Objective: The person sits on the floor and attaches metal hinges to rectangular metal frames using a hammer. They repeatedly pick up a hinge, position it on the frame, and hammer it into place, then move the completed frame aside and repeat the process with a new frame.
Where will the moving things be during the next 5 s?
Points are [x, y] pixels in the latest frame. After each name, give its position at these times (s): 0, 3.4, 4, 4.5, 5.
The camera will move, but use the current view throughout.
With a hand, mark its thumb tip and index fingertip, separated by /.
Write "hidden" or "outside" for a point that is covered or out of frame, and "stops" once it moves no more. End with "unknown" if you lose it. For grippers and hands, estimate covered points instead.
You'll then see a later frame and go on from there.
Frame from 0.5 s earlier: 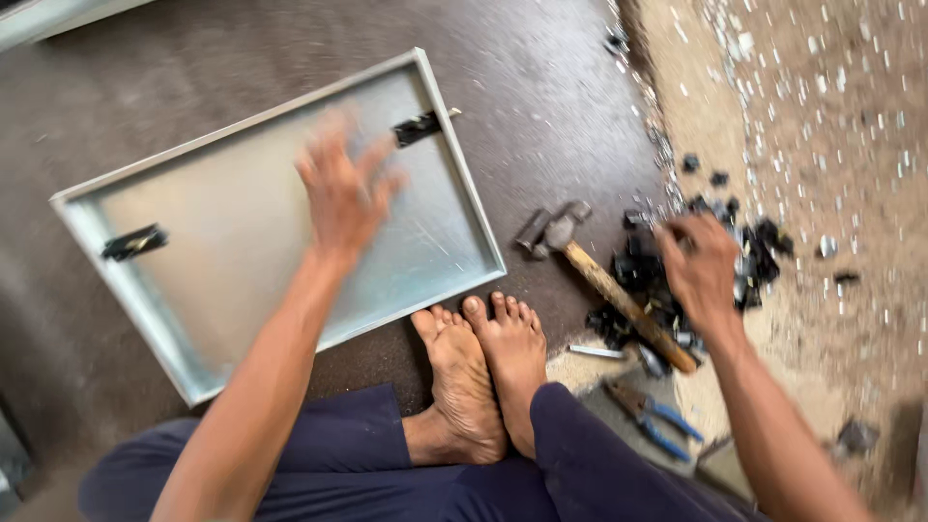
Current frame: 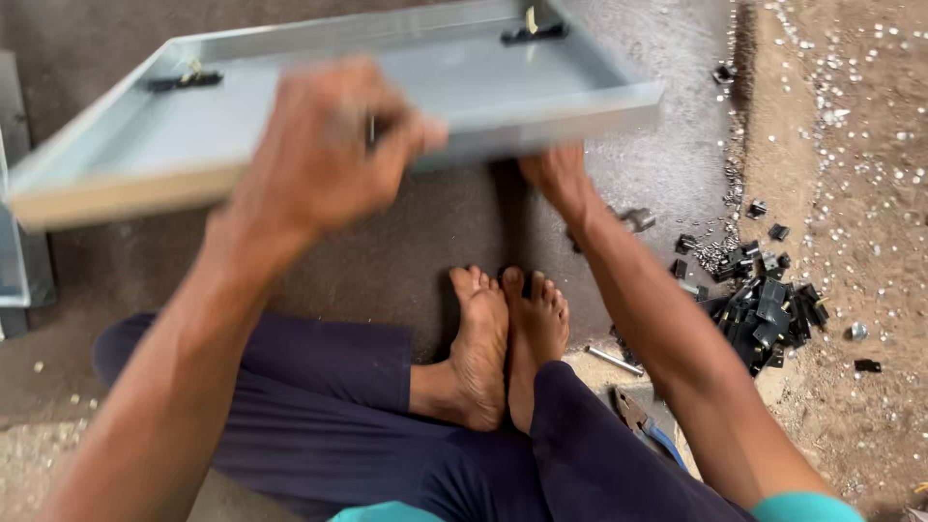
rectangular metal tray frame: [341, 109] [373, 151] [373, 151] [278, 111] outside
wooden-handled hammer: [645, 246] [568, 187] [607, 180] stops
left hand: [433, 136]/[412, 134] [511, 96]/outside [493, 131]/[468, 136] [269, 185]/[257, 189] unknown
right hand: [503, 133]/[512, 120] [588, 256]/[589, 259] [554, 227]/[570, 201] [415, 221]/[409, 212] [61, 123]/[52, 102]

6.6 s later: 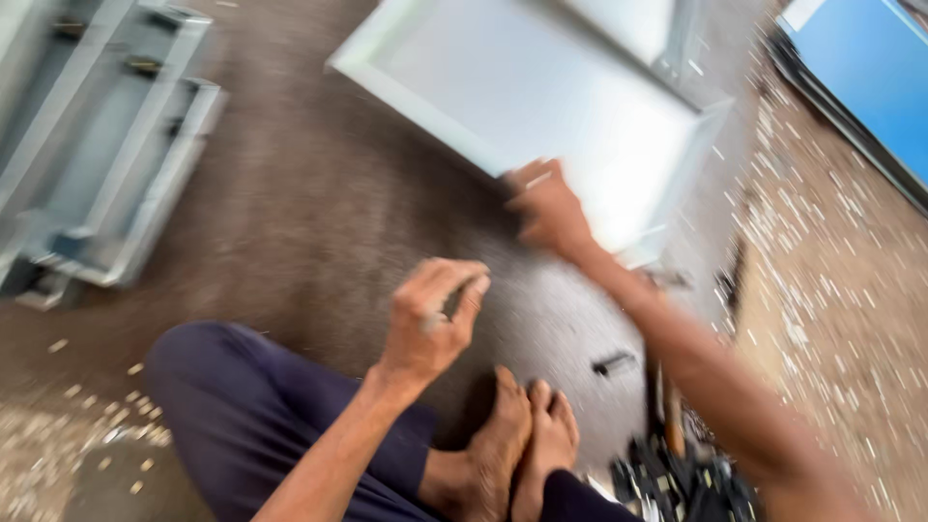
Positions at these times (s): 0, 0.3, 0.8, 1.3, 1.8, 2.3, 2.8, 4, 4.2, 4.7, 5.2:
rectangular metal tray frame: [544, 109] [501, 263] [605, 231] stops
wooden-handled hammer: [667, 370] [667, 370] [667, 370] [667, 370] [667, 370] [667, 370] [667, 370] [705, 314] [665, 336] [661, 324] [702, 328]
black hinge with brass pin: hidden hidden [756, 474] [675, 428] [577, 288] [591, 281] [605, 273] [628, 271] [625, 281] [622, 289] [629, 289]
small steel punch: hidden hidden hidden hidden [519, 281] [541, 283] [541, 277] [567, 274] [570, 284] [570, 289] [567, 294]
left hand: [478, 280]/[480, 271] [505, 354]/[489, 330] [514, 392]/[491, 382] [612, 424]/[608, 377] [537, 291]/[539, 269] [555, 281]/[564, 278] [568, 283]/[570, 275] [587, 280]/[589, 272] [588, 285]/[585, 281] [586, 289]/[581, 287] [590, 296]/[591, 280]
right hand: [528, 222]/[517, 196] [525, 368]/[522, 346] [737, 468]/[771, 466] [679, 427]/[681, 407] [732, 389]/[735, 389] [622, 319]/[619, 310] [617, 285]/[623, 270] [703, 368]/[713, 371] [669, 391]/[661, 406] [662, 383]/[648, 402] [703, 385]/[688, 413]

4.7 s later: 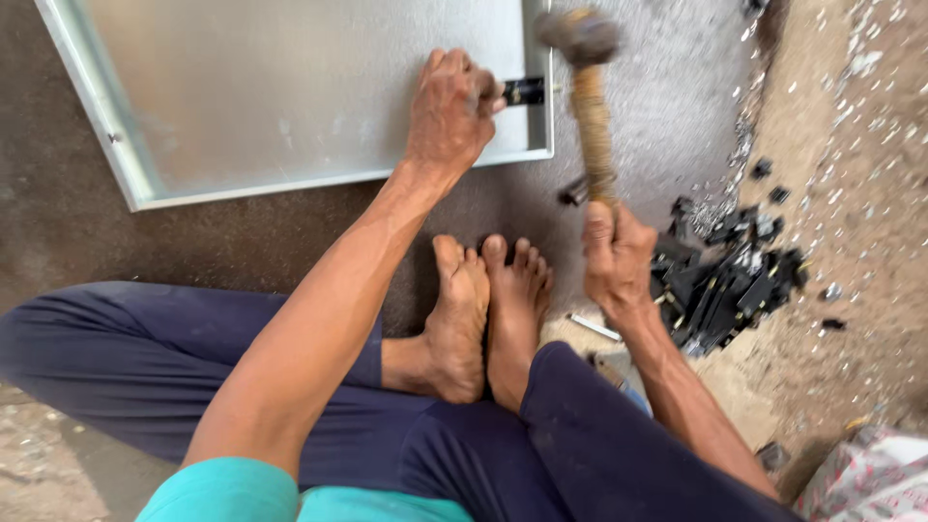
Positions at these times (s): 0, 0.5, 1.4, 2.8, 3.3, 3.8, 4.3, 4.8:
rectangular metal tray frame: [312, 58] [312, 58] [350, 52] [272, 22] stops
wooden-handled hammer: [592, 130] [650, 124] [635, 105] [603, 172] [655, 201] [674, 241] [624, 211] [911, 279]
short dark metal cylinder: [574, 190] [574, 190] [574, 190] [574, 190] [574, 190] [546, 67] [525, 34] [536, 69]
left hand: [497, 95]/[491, 93] [496, 107]/[494, 82] [565, 283]/[572, 263] [519, 75]/[539, 57] [515, 75]/[525, 69] [587, 110]/[577, 86] [518, 50]/[534, 30] [518, 75]/[542, 53]
right hand: [594, 212]/[584, 234] [645, 207]/[632, 239] [526, 124]/[543, 120] [633, 248]/[623, 276] [652, 273]/[647, 292] [666, 301]/[652, 335] [627, 278]/[624, 307] [755, 272]/[697, 270]

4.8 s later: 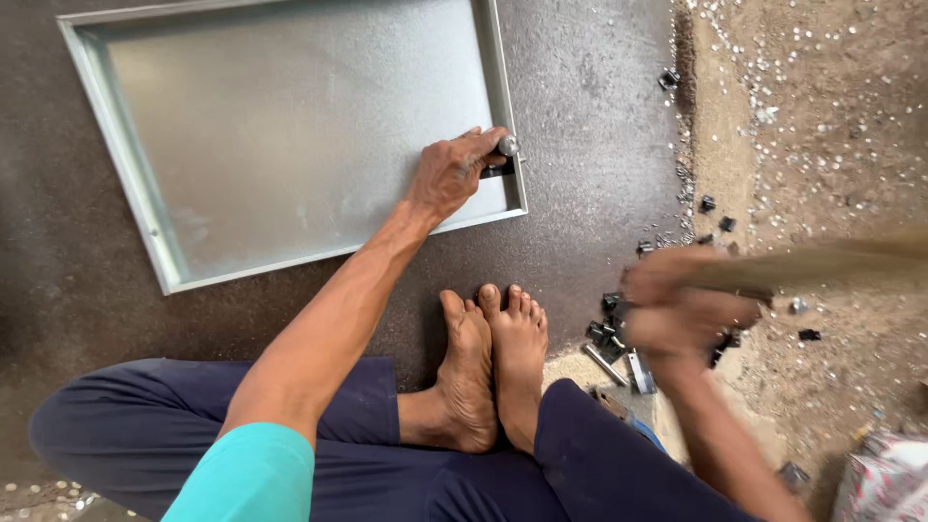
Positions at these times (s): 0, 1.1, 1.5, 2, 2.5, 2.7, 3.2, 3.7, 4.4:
wooden-handled hammer: [812, 264] [637, 269] [637, 269] [637, 269] [634, 270] [621, 244] [520, 196] [543, 191] [521, 218]
black hinge with brass pin: [497, 167] [497, 167] [497, 167] [484, 61] [452, 127] stops
short dark metal cylinder: [506, 145] [550, 236] stops
small steel punch: hidden [431, 182] [408, 204] [420, 201] [430, 198] [429, 201] [435, 202] [434, 214] hidden
left hand: [492, 151]/[508, 132] [460, 182]/[450, 165] [449, 213]/[431, 190] [443, 156]/[418, 147] [454, 197]/[440, 188] [455, 199]/[441, 192] [455, 200]/[446, 191] [454, 205]/[445, 196] [470, 119]/[454, 113]
right hand: [698, 277]/[657, 284] [672, 227]/[677, 228] [665, 203]/[663, 201] [480, 165]/[495, 132] [648, 309]/[679, 299] [637, 297]/[649, 287] [554, 250]/[562, 278] [560, 254]/[566, 280] [559, 268]/[561, 294]

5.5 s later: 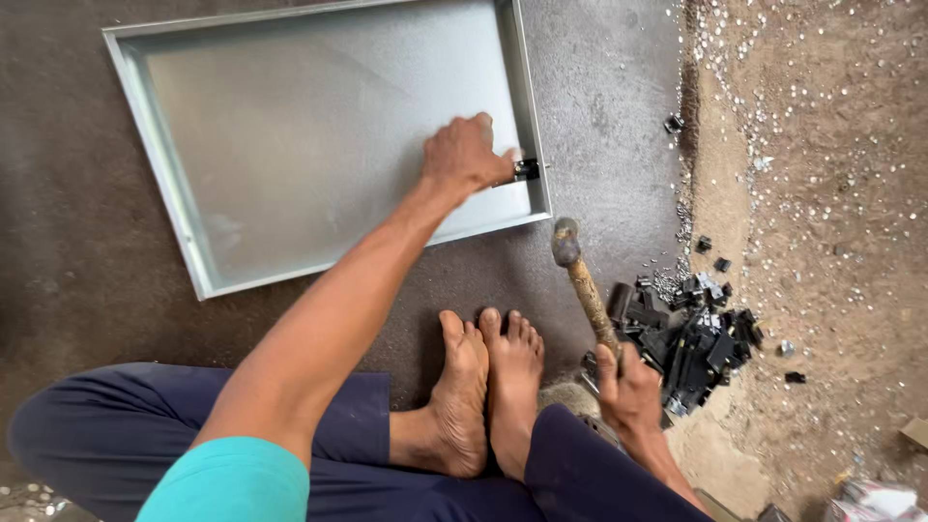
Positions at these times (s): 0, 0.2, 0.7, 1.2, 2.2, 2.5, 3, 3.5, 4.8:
rectangular metal tray frame: [334, 138] [334, 138] [311, 134] [309, 58] [283, 181] stops
wooden-handled hammer: [590, 297] [583, 292] [572, 302] stops
black hinge with brass pin: [519, 171] [519, 171] [472, 233] [6, 148] [122, 135] stops
black hinge with brass pin: hidden hidden hidden hidden [705, 324] [716, 307] [418, 216] [379, 169] [449, 105]
left hand: [503, 165]/[480, 140] [499, 160]/[474, 130] [269, 215]/[279, 205] unknown
right hand: [599, 346]/[603, 351] [591, 339]/[611, 326] [446, 283]/[434, 257] [477, 229]/[493, 191] [705, 315]/[722, 308] [708, 308]/[710, 303] [621, 282]/[629, 272] [634, 235]/[638, 233] [485, 100]/[485, 93]

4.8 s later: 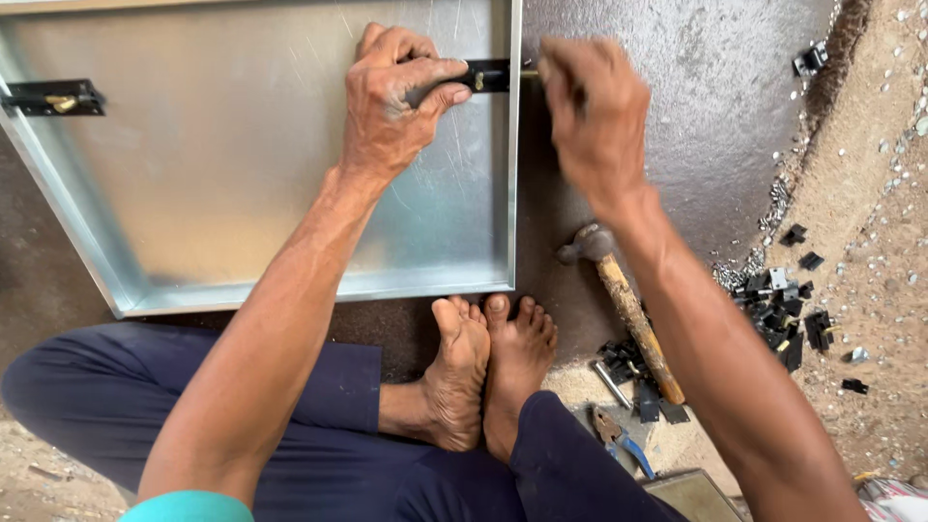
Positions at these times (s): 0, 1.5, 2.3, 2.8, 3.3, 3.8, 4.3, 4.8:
wooden-handled hammer: [628, 312] [628, 312] [652, 315] [614, 183] [595, 156] [840, 251] [688, 235] [838, 219]
black hinge with brass pin: [486, 75] [486, 88] [521, 94] [512, 122] stops
thin silver rod: [610, 384] [610, 384] [610, 384] [610, 384] [610, 384] [571, 269] [498, 52] [525, 53]
small steel punch: [420, 93] [432, 97] [466, 93] [482, 114] [480, 116] hidden hidden hidden
left hand: [472, 98]/[464, 72] [480, 101]/[472, 76] [509, 99]/[498, 81] [506, 112]/[499, 109] [502, 118]/[493, 115] [601, 386]/[610, 394] [525, 105]/[532, 65] [523, 64]/[530, 44]
right hand: [536, 75]/[538, 62] [505, 116]/[532, 111] [629, 324]/[661, 313] [607, 270]/[608, 291] [605, 238]/[609, 268] [785, 339]/[751, 362] [686, 322]/[674, 344] [781, 354]/[712, 325]

